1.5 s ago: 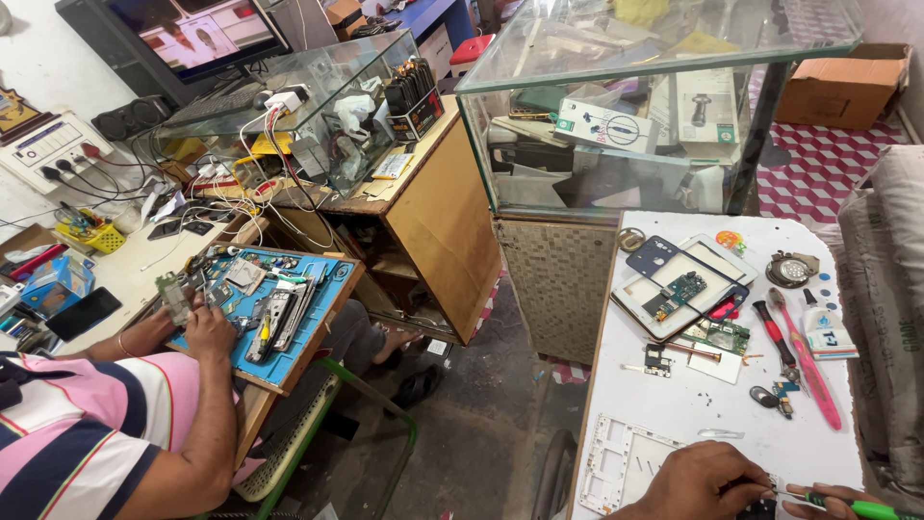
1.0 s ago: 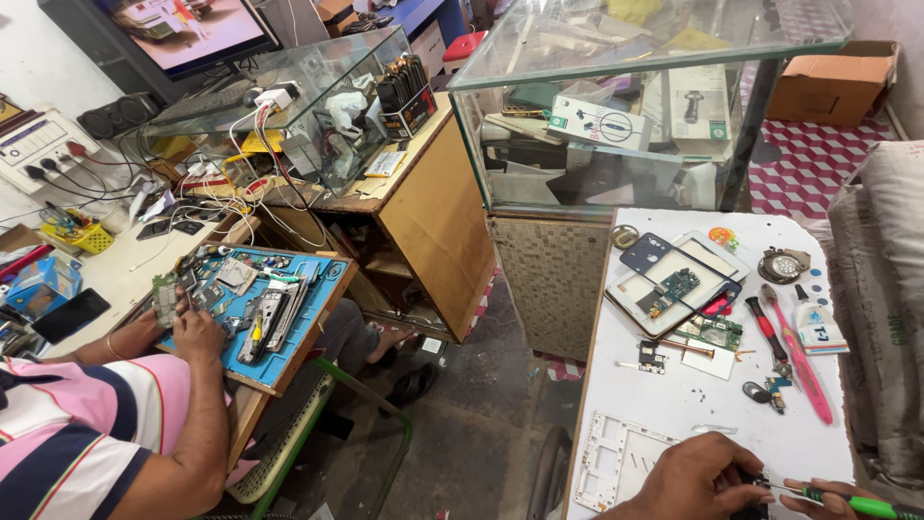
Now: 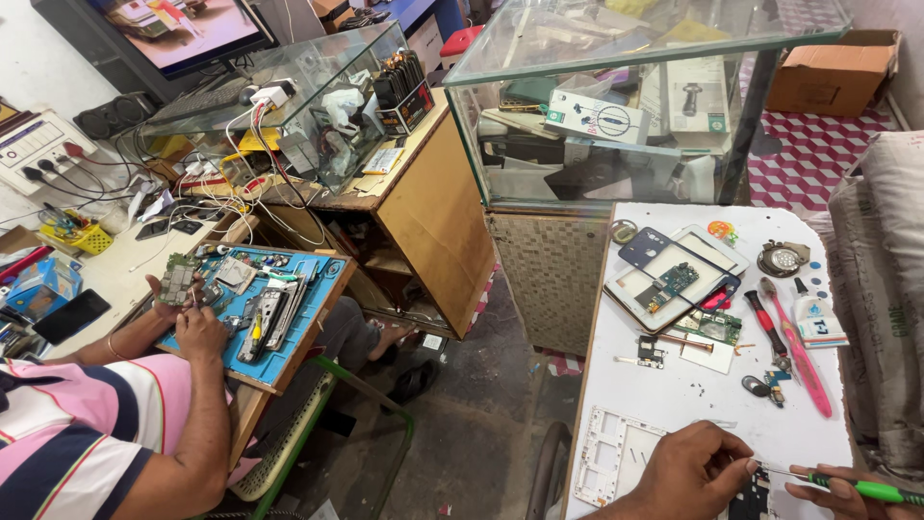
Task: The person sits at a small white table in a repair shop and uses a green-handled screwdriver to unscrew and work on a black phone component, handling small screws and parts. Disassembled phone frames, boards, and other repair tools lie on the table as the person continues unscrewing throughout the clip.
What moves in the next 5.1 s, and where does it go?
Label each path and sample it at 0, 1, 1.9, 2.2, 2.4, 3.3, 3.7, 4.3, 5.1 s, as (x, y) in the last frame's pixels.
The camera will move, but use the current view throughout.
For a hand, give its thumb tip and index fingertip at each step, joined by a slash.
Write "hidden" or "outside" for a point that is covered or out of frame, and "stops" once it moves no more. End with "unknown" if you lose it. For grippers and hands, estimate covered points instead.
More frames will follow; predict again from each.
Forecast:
right hand: (855, 440)/(770, 433) (848, 434)/(768, 437) (847, 430)/(768, 436) (859, 443)/(773, 437) (859, 442)/(772, 436) (859, 448)/(772, 434) (863, 448)/(773, 432) (827, 476)/(782, 443) (829, 481)/(789, 440)

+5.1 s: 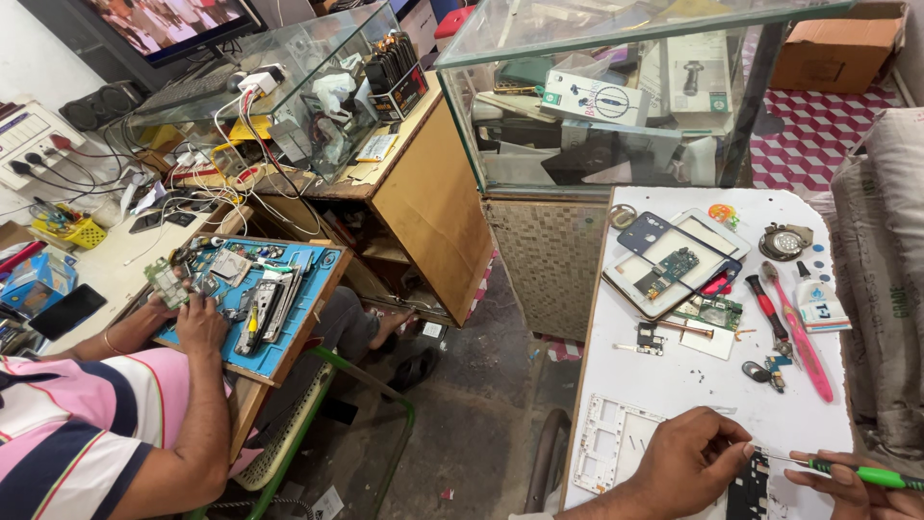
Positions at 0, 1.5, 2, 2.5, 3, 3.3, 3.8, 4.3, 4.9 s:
green-handled screwdriver: (862, 472) (821, 504) (808, 501) (805, 498) (803, 495) (800, 492) (795, 489) (792, 474) (789, 461)
left hand: (750, 451)/(739, 447) (723, 440)/(732, 456) (727, 444)/(732, 457) (731, 445)/(732, 458) (730, 444)/(731, 457) (731, 443)/(732, 456) (732, 442)/(734, 456) (729, 446)/(730, 454) (730, 427)/(723, 432)
right hand: (828, 466)/(788, 425) (808, 505)/(863, 500) (802, 501)/(837, 495) (793, 497)/(833, 492) (788, 494)/(828, 487) (780, 492)/(826, 484) (776, 497)/(811, 482) (785, 504)/(790, 480) (782, 466)/(783, 419)

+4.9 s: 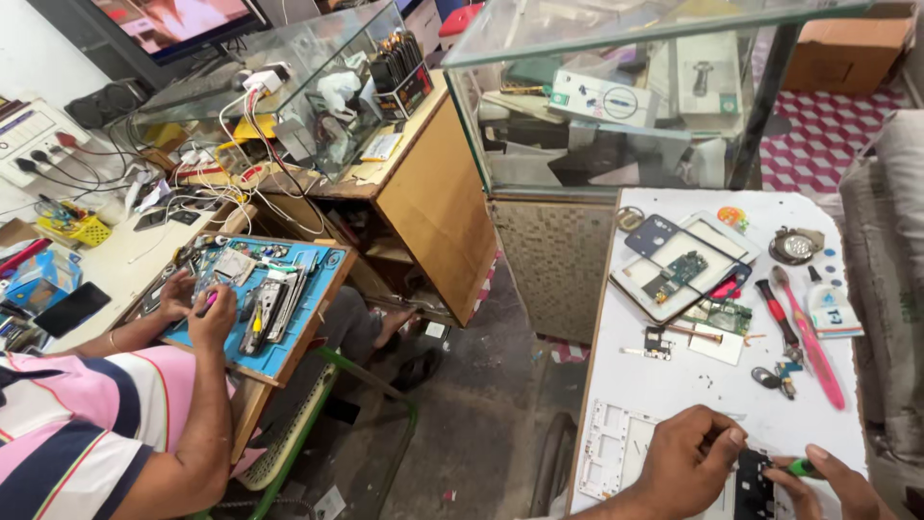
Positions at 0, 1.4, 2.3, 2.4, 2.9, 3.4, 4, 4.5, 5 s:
green-handled screwdriver: (798, 468) (804, 467) (803, 472) (802, 479) (824, 480) (821, 469) (808, 474) (811, 474) (807, 483)
right hand: (791, 472)/(793, 424) (797, 415)/(758, 424) (784, 437)/(771, 419) (790, 448)/(795, 415) (809, 423)/(776, 428) (821, 416)/(758, 432) (801, 454)/(812, 421) (793, 481)/(829, 458) (795, 487)/(826, 472)

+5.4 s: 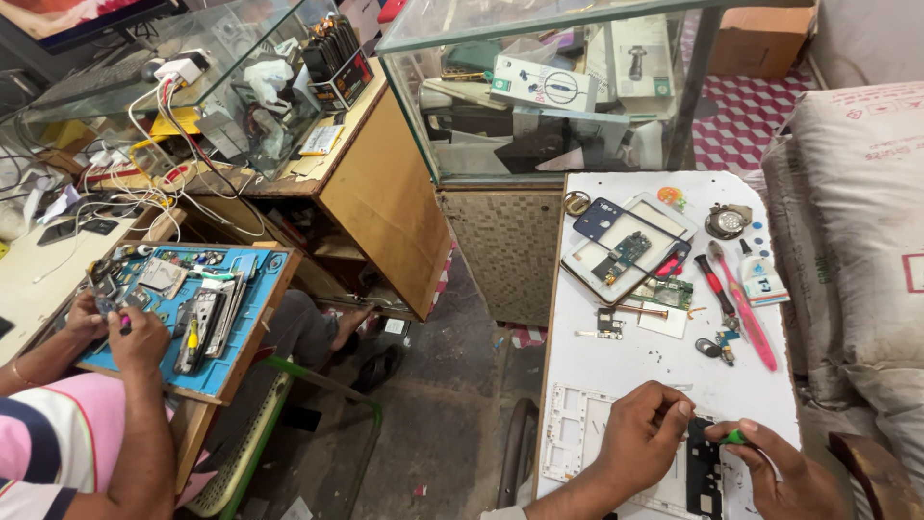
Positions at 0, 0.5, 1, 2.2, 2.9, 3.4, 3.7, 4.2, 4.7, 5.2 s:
green-handled screwdriver: (733, 436) (735, 449) hidden (793, 419) (780, 403) (780, 401) (780, 401) (779, 402) (778, 402) (777, 390)
left hand: (686, 402)/(682, 411) (685, 415)/(686, 422) (689, 418)/(691, 427) (656, 394)/(654, 387) (657, 378)/(654, 370) (650, 381)/(654, 368) (650, 383)/(657, 367) (654, 372)/(658, 361) (657, 376)/(661, 370) (666, 362)/(660, 359)
right hand: (738, 450)/(741, 425) (732, 462)/(752, 440) (723, 465)/(746, 441) (762, 428)/(844, 408) (753, 409)/(827, 378) (753, 410)/(825, 377) (752, 409)/(825, 378) (751, 409)/(825, 376) (752, 411)/(823, 378) (751, 400)/(819, 366)

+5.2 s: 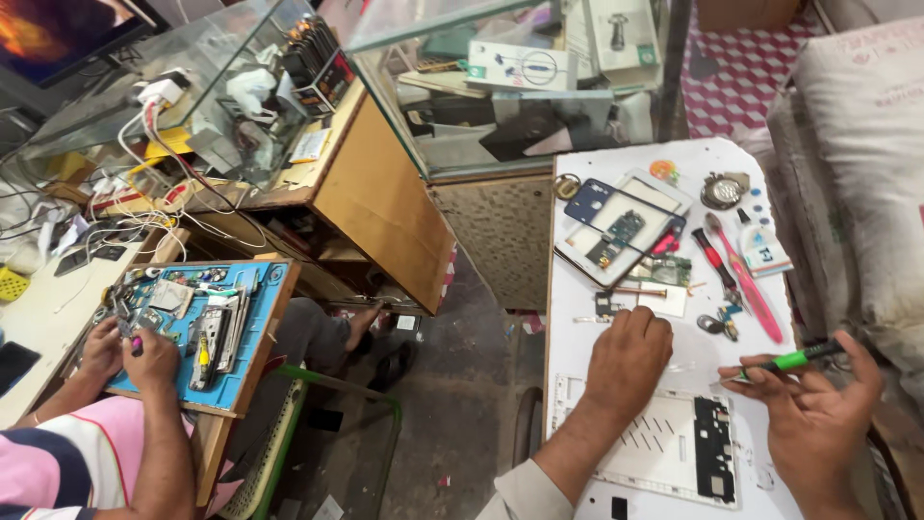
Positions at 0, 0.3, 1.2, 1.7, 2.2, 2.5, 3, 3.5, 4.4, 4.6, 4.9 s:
green-handled screwdriver: (787, 361) (788, 359) (809, 392) (797, 387) (804, 384) (804, 386) (804, 385) (804, 385) (802, 389) stops
left hand: (669, 340)/(663, 338) (671, 335)/(660, 335) (686, 393)/(679, 374) (698, 387)/(690, 372) (701, 386)/(690, 374) (700, 387)/(690, 373) (701, 386)/(689, 374) (704, 387)/(691, 378) (708, 400)/(703, 395) stops
right hand: (759, 374)/(830, 333) (761, 369)/(834, 331) (772, 397)/(861, 375) (769, 384)/(852, 371) (774, 379)/(860, 376) (775, 377)/(860, 374) (772, 373)/(857, 373) (776, 375)/(857, 373) (766, 394)/(853, 373) (768, 397)/(853, 374) (770, 401)/(851, 375)

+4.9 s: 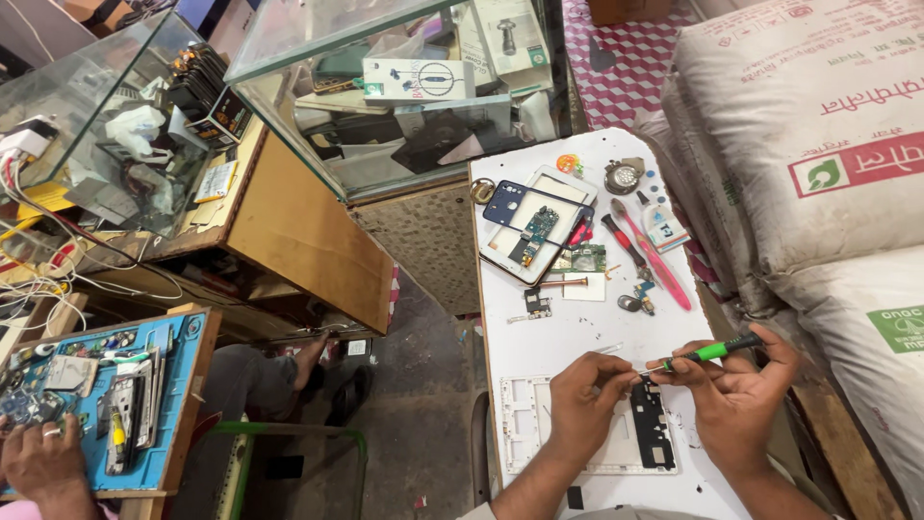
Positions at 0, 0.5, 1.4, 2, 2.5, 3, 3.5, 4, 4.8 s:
green-handled screwdriver: (707, 352) (710, 351) (717, 352) (714, 358) (717, 368) (702, 388) (682, 394) (668, 390) (667, 388)
left hand: (631, 374)/(627, 371) (632, 373)/(628, 373) (635, 380)/(634, 373) (635, 385)/(632, 378) (637, 387)/(631, 385) (642, 387)/(644, 383) (609, 367)/(624, 363) stops
right hand: (684, 363)/(744, 327) (688, 362)/(746, 326) (693, 361)/(759, 328) (690, 367)/(757, 333) (688, 376)/(760, 346) (689, 397)/(751, 375) (678, 400)/(705, 381) (669, 399)/(684, 379) (666, 396)/(680, 376)

